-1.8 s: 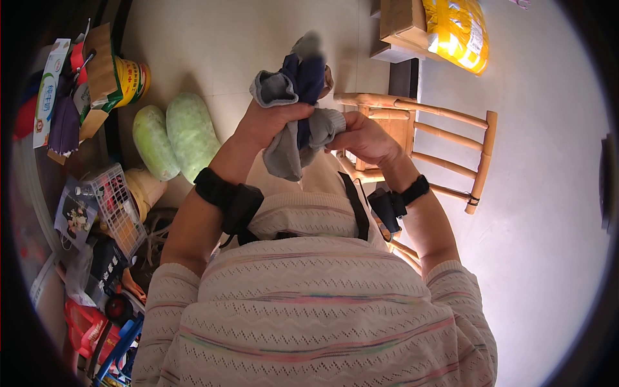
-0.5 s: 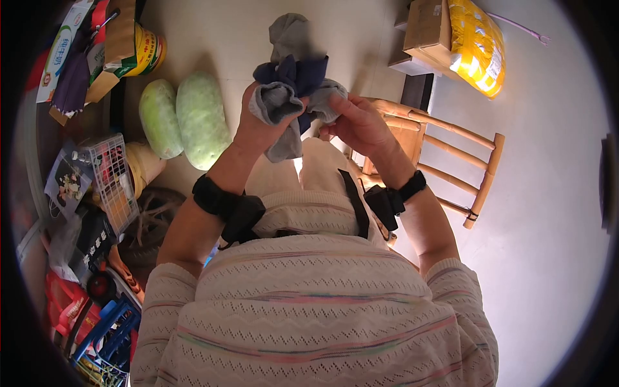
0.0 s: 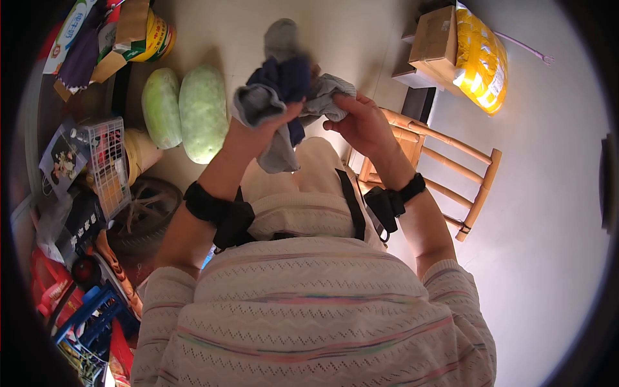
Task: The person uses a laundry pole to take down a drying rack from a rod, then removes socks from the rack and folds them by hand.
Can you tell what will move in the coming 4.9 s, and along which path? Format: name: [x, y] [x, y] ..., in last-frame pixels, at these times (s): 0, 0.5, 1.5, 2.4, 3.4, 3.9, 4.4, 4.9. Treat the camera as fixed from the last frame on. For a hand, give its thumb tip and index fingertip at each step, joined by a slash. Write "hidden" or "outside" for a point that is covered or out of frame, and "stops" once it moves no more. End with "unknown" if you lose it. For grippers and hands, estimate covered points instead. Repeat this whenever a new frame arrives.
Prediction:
light gray ribbed sock: [331, 96] [350, 133] [369, 147] [343, 150] [322, 205] [329, 207] [323, 216] [315, 234]
light gray ribbed sock: [263, 111] [306, 125] [322, 183] [288, 213] [277, 226] [295, 187] [283, 215] [277, 216]
navy blue sock: [293, 79] [337, 101] [338, 123] [295, 155] [314, 155] [314, 164] [287, 168] [288, 175]
navy blue sock: [265, 75] [312, 90] [315, 109] [272, 145] hidden hidden hidden hidden
thin gray sock: [280, 39] [325, 62] [335, 84] [295, 121] [304, 143] [300, 151] [274, 148] [284, 155]
brown sheer socks: hidden hidden [356, 116] [312, 152] hidden hidden hidden hidden
left hand: [301, 109]/[296, 97] [333, 126]/[320, 111] [339, 150]/[334, 135] [306, 179]/[308, 169] [306, 202]/[305, 178] [305, 204]/[298, 182] [291, 188]/[290, 180] [280, 187]/[285, 179]
right hand: [342, 96]/[330, 91] [352, 141]/[342, 134] [388, 145]/[381, 142] [362, 155]/[358, 145] [307, 199]/[312, 191] [317, 190]/[317, 188] [308, 201]/[302, 196] [301, 222]/[289, 217]

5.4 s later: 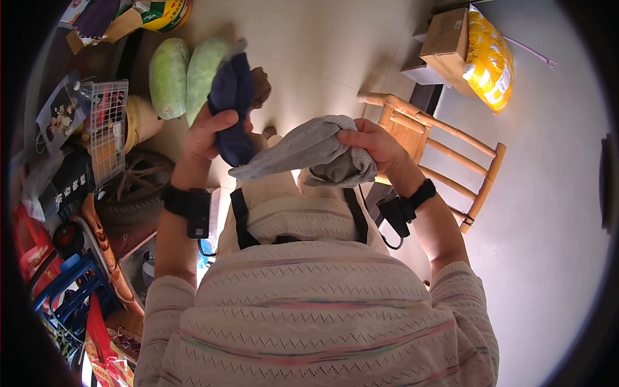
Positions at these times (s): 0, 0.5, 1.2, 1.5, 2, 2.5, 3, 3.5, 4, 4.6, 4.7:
light gray ribbed sock: [340, 171] [318, 166] [309, 182] [308, 169] [298, 159] [290, 169] [292, 159] [296, 142] [349, 158] [409, 177] [412, 178]
light gray ribbed sock: [300, 147] [313, 132] [296, 147] [298, 127] [292, 120] [283, 124] [282, 128] [288, 114] [342, 128] [403, 148] [406, 147]
navy blue sock: [237, 102] [275, 101] [271, 101] [249, 92] [256, 101] [243, 105] [248, 105] [248, 101] [263, 118] [318, 151] [329, 156]
thin gray sock: [238, 46] [270, 55] [275, 57] [241, 52] [248, 65] [235, 63] [244, 65] [242, 63] [264, 83] [320, 121] [332, 127]
brown sheer socks: [259, 87] [303, 90] hidden hidden hidden hidden hidden hidden hidden hidden hidden
left hand: [231, 113]/[240, 97] [282, 125]/[277, 95] [271, 121]/[274, 98] [261, 110]/[257, 91] [262, 121]/[259, 100] [250, 115]/[252, 96] [253, 124]/[251, 99] [255, 118]/[252, 95] [272, 129]/[271, 114] [324, 162]/[324, 150] [335, 166]/[335, 155]
right hand: [340, 135]/[324, 136] [314, 127]/[302, 134] [302, 166]/[288, 157] [303, 147]/[291, 137] [293, 128]/[286, 130] [271, 141]/[265, 136] [286, 121]/[274, 128] [310, 99]/[295, 106] [358, 127]/[350, 132] [413, 156]/[411, 161] [413, 163]/[414, 162]

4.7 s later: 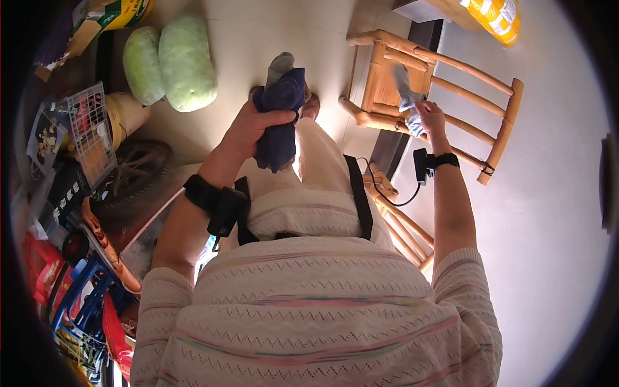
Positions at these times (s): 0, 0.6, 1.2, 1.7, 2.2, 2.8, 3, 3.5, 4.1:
light gray ribbed sock: [415, 123] [398, 108] stops
light gray ribbed sock: [404, 87] [389, 74] stops
navy blue sock: [283, 103] [329, 118] [330, 119] [329, 119] [332, 139] [319, 157] [319, 160] [324, 147] [328, 144]
navy blue sock: hidden [296, 110] [275, 104] [272, 104] [229, 138] [219, 159] [215, 140] [201, 124] [207, 124]
thin gray sock: [280, 66] [306, 82] [297, 83] [301, 84] [287, 107] [283, 133] [280, 137] [272, 115] [274, 112]
brown sheer socks: hidden hidden [292, 162] [283, 164] [254, 100] [238, 108] [251, 108] [234, 104] [238, 101]
beige socks: hidden hidden hidden hidden [234, 107] [242, 158] [234, 136] [215, 116] [220, 113]
left hand: [292, 113]/[294, 99] [334, 135]/[329, 114] [306, 129]/[303, 115] [291, 135]/[279, 128] [247, 118]/[251, 106] [240, 130]/[246, 103] [248, 141]/[248, 111] [234, 129]/[228, 107] [234, 119]/[234, 104]
right hand: [414, 104]/[416, 104] [330, 116]/[330, 102] [333, 78]/[322, 84] [314, 83]/[320, 83] [323, 102]/[331, 103] [299, 133]/[294, 131] [298, 136]/[295, 135] [298, 123]/[299, 125] [297, 121]/[289, 109]

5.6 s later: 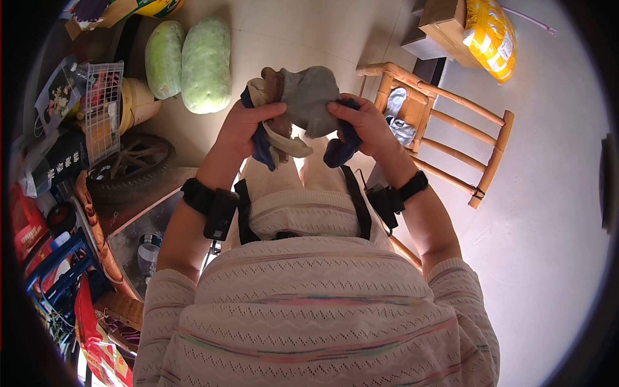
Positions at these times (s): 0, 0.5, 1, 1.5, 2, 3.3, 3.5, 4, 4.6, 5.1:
navy blue sock: [343, 141] [339, 146] [341, 143] [337, 142] [344, 144] [338, 143] [335, 144] [334, 149] [344, 128] [333, 137]
navy blue sock: [259, 137] [279, 150] [269, 142] [276, 144] [267, 143] [268, 144] [269, 145] [264, 102] [261, 110] [268, 100]
thin gray sock: [310, 99] [320, 106] [312, 102] [324, 99] [317, 111] [317, 100] [314, 104] [313, 124] [313, 113] [312, 135]
brown sheer socks: [275, 95] [298, 99] [289, 91] [298, 98] [287, 94] [290, 98] [285, 92] [304, 101] [296, 97] [300, 95]
beige socks: [279, 138] [292, 136] [277, 102] [286, 109] [272, 104] [283, 138] [286, 139] [281, 104] [275, 101] [286, 109]
left hand: [280, 106]/[281, 94] [304, 127]/[305, 108] [291, 116]/[290, 98] [304, 121]/[301, 103] [291, 115]/[289, 96] [291, 115]/[289, 101] [289, 111]/[287, 99] [295, 117]/[293, 100] [293, 113]/[290, 95] [297, 126]/[293, 106]
right hand: [332, 105]/[328, 107] [332, 97]/[323, 100] [322, 114]/[319, 110] [319, 112]/[313, 106] [329, 113]/[325, 108] [327, 105]/[323, 100] [322, 112]/[319, 106] [322, 118]/[316, 112] [328, 100]/[329, 103] [305, 101]/[305, 98]

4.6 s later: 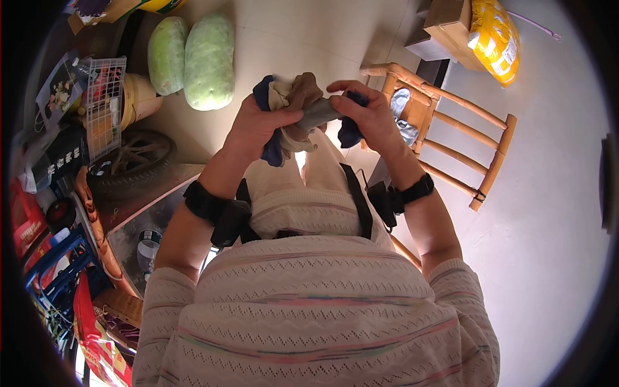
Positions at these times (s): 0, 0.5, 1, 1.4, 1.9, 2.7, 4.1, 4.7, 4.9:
navy blue sock: [350, 129] [339, 138] [339, 144] [331, 150] [334, 144] [340, 146] [344, 142] [350, 150] [330, 152]
navy blue sock: [267, 108] [274, 99] [268, 108] [275, 115] [268, 119] [250, 139] [262, 114] [251, 97] [277, 95]
thin gray sock: [319, 113] [318, 135] [325, 132] [319, 137] [318, 133] [336, 126] [331, 129] [338, 135] [311, 140]
brown sheer socks: [303, 97] [307, 94] [305, 112] [313, 109] [310, 108] [307, 122] [309, 126] [316, 125] [299, 127]
beige socks: [281, 100] [292, 108] [283, 117] [292, 123] [285, 130] [266, 124] [297, 117] [315, 98] [294, 109]
left hand: [300, 113]/[296, 94] [303, 126]/[299, 105] [296, 121]/[295, 106] [302, 134]/[305, 112] [297, 124]/[298, 110] [271, 129]/[273, 115] [281, 136]/[287, 121] [272, 109]/[280, 89] [291, 125]/[299, 101]
right hand: [335, 101]/[336, 103] [312, 101]/[312, 97] [323, 105]/[320, 105] [316, 103]/[310, 105] [315, 111]/[315, 105] [345, 101]/[337, 96] [324, 100]/[322, 100] [331, 103]/[327, 106] [304, 109]/[302, 111]

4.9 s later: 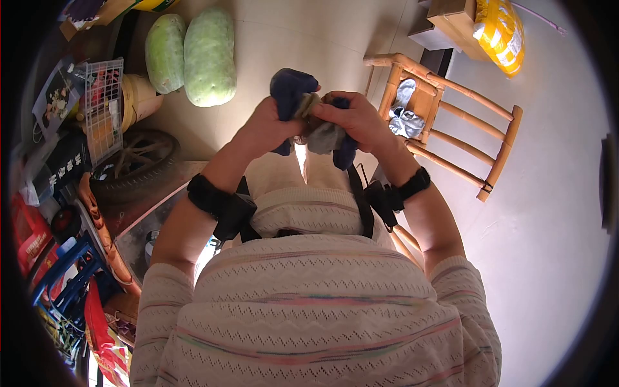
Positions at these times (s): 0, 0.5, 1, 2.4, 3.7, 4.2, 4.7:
navy blue sock: [345, 151] [345, 152] [361, 155] [364, 142] [356, 155] [359, 153] [354, 170]
navy blue sock: [288, 92] [287, 103] [265, 111] [307, 90] [335, 97] [365, 126] [372, 154]
thin gray sock: [326, 138] [330, 139] [353, 135] [353, 124] [345, 136] [355, 117] [362, 142]
brown sheer socks: [313, 126] [308, 141] [335, 130] [327, 120] [331, 130] [359, 130] [375, 131]
beige socks: [307, 106] [309, 117] [326, 112] [332, 104] [333, 117] hidden hidden
left hand: [304, 123]/[311, 97] [298, 127]/[305, 113] [259, 121]/[266, 100] [250, 116]/[254, 116] [332, 96]/[335, 91] [364, 140]/[359, 108] [361, 157]/[364, 146]
right hand: [318, 107]/[315, 108] [322, 110]/[318, 108] [354, 104]/[347, 103] [366, 85]/[356, 87] [352, 101]/[339, 104] [373, 101]/[364, 102] [381, 124]/[377, 123]

